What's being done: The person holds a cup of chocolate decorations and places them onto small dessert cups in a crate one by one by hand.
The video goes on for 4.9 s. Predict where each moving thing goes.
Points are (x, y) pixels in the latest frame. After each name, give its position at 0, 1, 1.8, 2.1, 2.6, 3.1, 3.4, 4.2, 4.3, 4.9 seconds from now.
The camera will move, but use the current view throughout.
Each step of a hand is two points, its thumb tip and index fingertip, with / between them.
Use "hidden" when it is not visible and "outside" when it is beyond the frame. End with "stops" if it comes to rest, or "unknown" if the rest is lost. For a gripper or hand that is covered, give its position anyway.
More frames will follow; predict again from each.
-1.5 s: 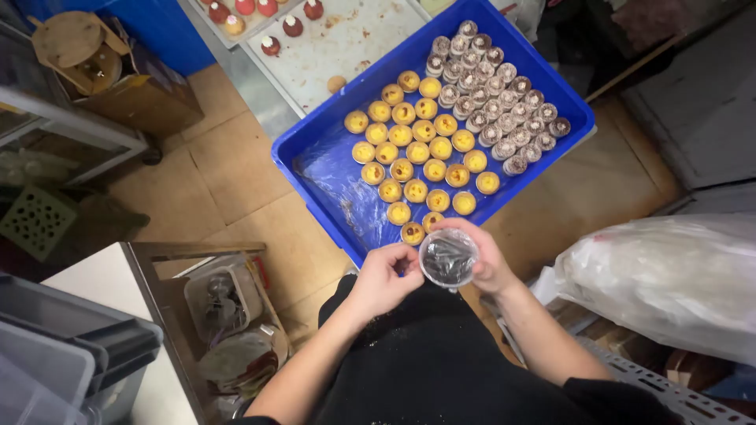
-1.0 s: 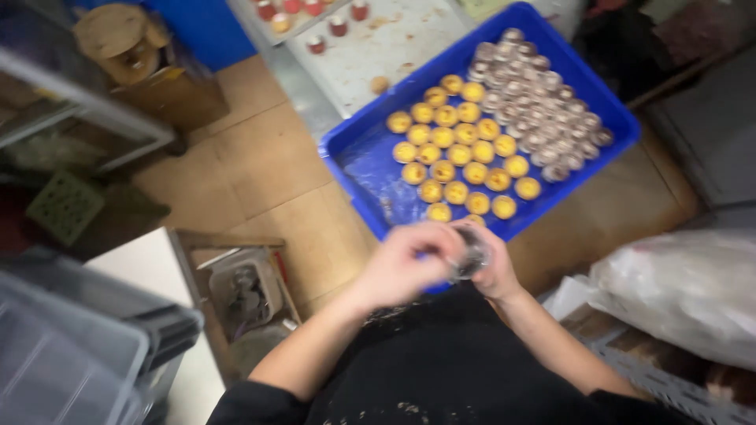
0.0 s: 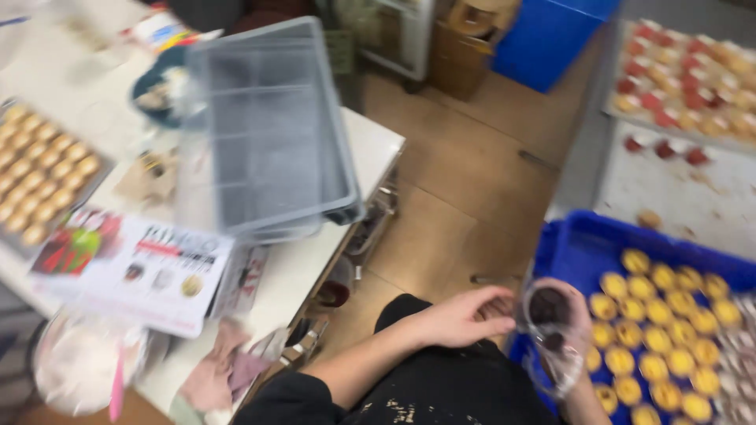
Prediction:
clear plastic cup of chocolate discs: (548, 309) (490, 309) (525, 357) (556, 371) (604, 354) (623, 339) (619, 342) stops
small piece of clear plastic wrap: (555, 366) (506, 333) (535, 390) (569, 404) (614, 387) (646, 363) stops
dark chocolate disc: hidden hidden hidden hidden (723, 383) (700, 323) (681, 314) stops
dark chocolate disc: hidden hidden hidden hidden (607, 387) (642, 367) (641, 370) stops
left hand: (508, 325)/(514, 303) (512, 345)/(490, 284) (542, 395)/(540, 338) (573, 411)/(572, 353) (612, 393)/(615, 336) (650, 372)/(622, 318) (649, 372)/(615, 322) stops
right hand: (560, 335)/(548, 283) (530, 338)/(528, 296) (542, 357)/(544, 346) (579, 368)/(583, 360) (744, 395)/(743, 394) (716, 325)/(718, 319) (694, 310)/(696, 304) stops

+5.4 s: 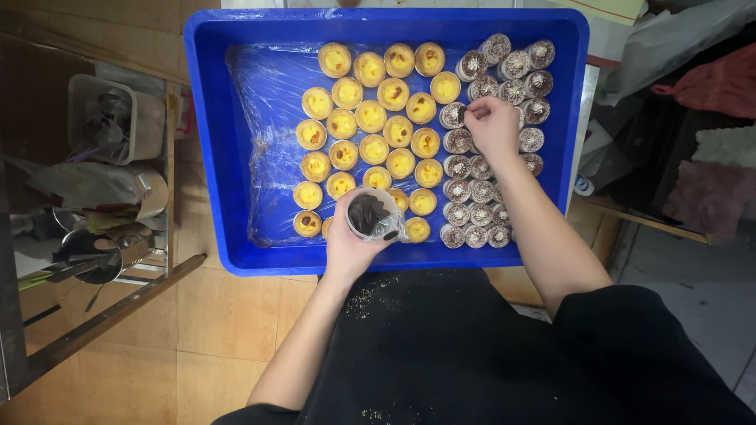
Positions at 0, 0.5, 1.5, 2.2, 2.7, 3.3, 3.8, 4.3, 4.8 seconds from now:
clear plastic cup of chocolate discs: (371, 215) (371, 216) (417, 224) (421, 225) (400, 217) (394, 210) (389, 212) (414, 219) (417, 225)
small piece of clear plastic wrap: (395, 228) (394, 229) (434, 250) (428, 261) (423, 241) (418, 231) (413, 235) (434, 245) (435, 255)
dark chocolate disc: (391, 235) (391, 236) (431, 261) (441, 273) (502, 98) (488, 87) stops
left hand: (399, 233)/(366, 190) (399, 236)/(367, 192) (431, 255)/(415, 200) (437, 254)/(420, 199) (425, 243)/(401, 197) (421, 233)/(395, 191) (415, 236)/(391, 193) (435, 245)/(413, 191) (435, 255)/(419, 200)
right hand: (467, 114)/(470, 111) (472, 114)/(473, 110) (445, 263)/(446, 249) (449, 278)/(454, 269) (506, 96)/(506, 93) (493, 88)/(497, 83) (496, 86)/(501, 80) (427, 224)/(416, 210) (430, 243)/(418, 236)

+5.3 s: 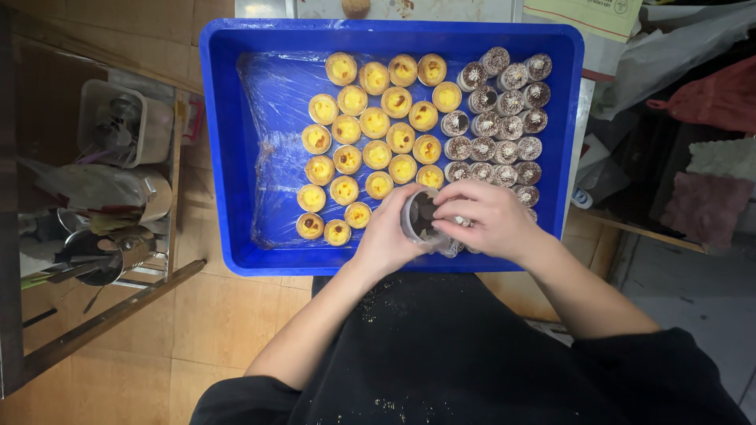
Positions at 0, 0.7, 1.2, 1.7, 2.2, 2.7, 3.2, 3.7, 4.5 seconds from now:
clear plastic cup of chocolate discs: (425, 217) (427, 216) (425, 220) (427, 219) (425, 216) (424, 202) (407, 207) (405, 204) (406, 201)
small piece of clear plastic wrap: (446, 246) (442, 246) (442, 249) (442, 249) (447, 241) (445, 225) (430, 228) stops
dark chocolate disc: hidden hidden hidden hidden (433, 208) (455, 169) (497, 74) (492, 67) (488, 69)
left hand: (445, 241)/(424, 189) (443, 239)/(424, 188) (445, 246)/(425, 193) (444, 244)/(426, 192) (444, 241)/(424, 189) (445, 226)/(422, 177) (429, 229)/(407, 187) (427, 222)/(402, 184) (426, 222)/(404, 182)
right hand: (438, 225)/(440, 214) (443, 225)/(434, 209) (433, 227)/(432, 214) (428, 226)/(429, 209) (439, 210)/(436, 197) (470, 168)/(465, 152) (509, 71)/(508, 62) (503, 59)/(506, 49) (495, 63)/(502, 53)

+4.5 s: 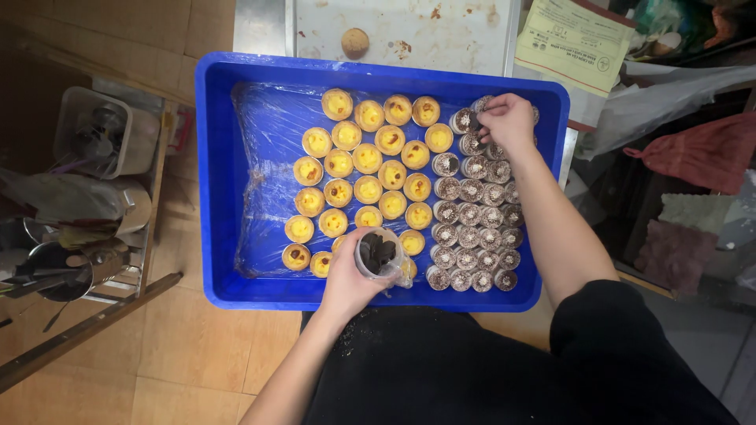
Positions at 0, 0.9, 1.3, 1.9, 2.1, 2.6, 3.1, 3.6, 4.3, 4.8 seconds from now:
clear plastic cup of chocolate discs: (379, 253) (388, 263) (390, 271) (388, 265) (393, 262) (394, 256) (400, 250) (399, 242) (393, 244) (409, 252)
small piece of clear plastic wrap: (402, 276) (406, 290) (406, 300) (404, 292) (411, 289) (409, 284) (415, 276) (417, 268) (411, 270) (424, 280)
dark chocolate disc: hidden hidden hidden (455, 228) (409, 258) (474, 192) (489, 109) (488, 106) (487, 108) (492, 115)
left hand: (398, 275)/(379, 233) (404, 289)/(384, 234) (405, 295)/(388, 241) (406, 296)/(392, 243) (411, 292)/(392, 238) (410, 288)/(398, 236) (419, 278)/(402, 230) (419, 269)/(401, 223) (414, 269)/(394, 223) (427, 279)/(409, 229)
right hand: (481, 115)/(488, 106) (392, 268)/(390, 254) (389, 277)/(382, 268) (461, 226)/(464, 219) (416, 258)/(415, 244) (481, 192)/(475, 193) (494, 111)/(497, 105) (493, 106)/(496, 100) (497, 104)/(499, 101) (466, 212)/(466, 206)

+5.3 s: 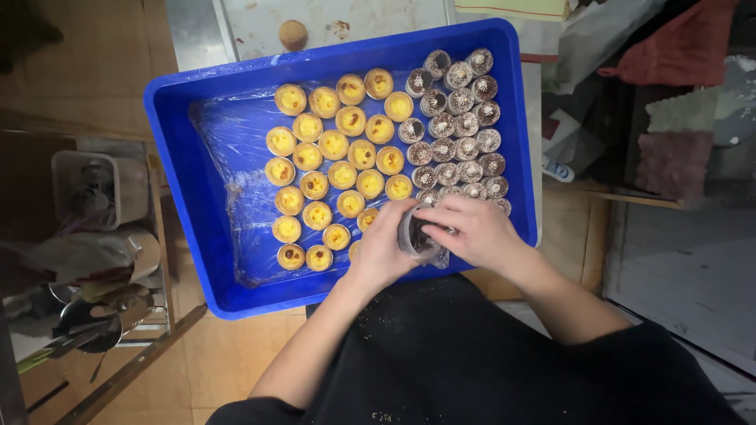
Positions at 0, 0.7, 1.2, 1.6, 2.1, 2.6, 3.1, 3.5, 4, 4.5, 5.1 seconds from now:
clear plastic cup of chocolate discs: (421, 231) (419, 228) (385, 227) (382, 225) (382, 223) (382, 222) (368, 226) (371, 243) (404, 283) (397, 265) (451, 240)
small piece of clear plastic wrap: (437, 256) (437, 254) (410, 246) (408, 244) (408, 241) (407, 242) (394, 248) (392, 270) (415, 315) (414, 293) (473, 270)
dark chocolate disc: hidden (430, 219) (483, 66) (477, 58) (473, 60) (475, 59) (470, 82) stops
left hand: (436, 250)/(416, 204) (437, 253)/(416, 206) (409, 247)/(383, 205) (409, 244)/(380, 205) (410, 242)/(380, 203) (407, 241)/(380, 203) (393, 245)/(366, 205) (393, 270)/(376, 222) (416, 309)/(411, 252) (411, 295)/(397, 243) (472, 268)/(447, 212)
right hand: (428, 232)/(419, 216) (440, 214)/(439, 207) (488, 70)/(487, 72) (483, 63)/(484, 62) (479, 66)/(481, 64) (480, 64)/(483, 63) (420, 211)/(424, 209) (476, 282)/(495, 283) (408, 285)/(417, 266) (455, 252)/(458, 243) (468, 235)/(468, 229)

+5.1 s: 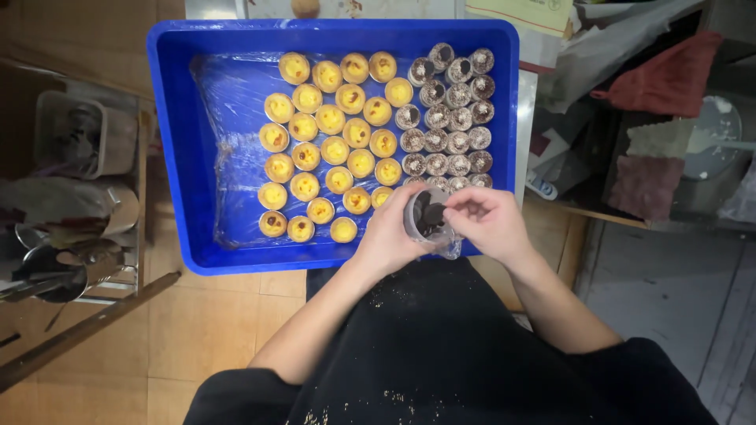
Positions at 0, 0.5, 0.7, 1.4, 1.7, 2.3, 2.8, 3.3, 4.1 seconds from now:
clear plastic cup of chocolate discs: (429, 215) (416, 218) (405, 217) (387, 215) (384, 223) (392, 224) (397, 220) (368, 209) (361, 213)
small piece of clear plastic wrap: (448, 246) (431, 251) (415, 258) (393, 250) (393, 258) (395, 261) (402, 255) (380, 240) (375, 242)
dark chocolate disc: (435, 213) (421, 214) (417, 207) (400, 206) (388, 218) (391, 225) (420, 214) (466, 147) (438, 131)
left hand: (447, 244)/(427, 187) (432, 251)/(416, 189) (417, 262)/(407, 191) (396, 248)/(382, 185) (390, 255)/(379, 195) (396, 252)/(387, 197) (404, 250)/(393, 191) (386, 233)/(360, 184) (381, 237)/(351, 190)
right hand: (446, 214)/(446, 208) (433, 216)/(436, 214) (433, 209)/(431, 211) (419, 209)/(419, 190) (409, 218)/(408, 205) (402, 236)/(407, 219) (431, 210)/(430, 209) (470, 149)/(472, 149) (444, 134)/(446, 128)

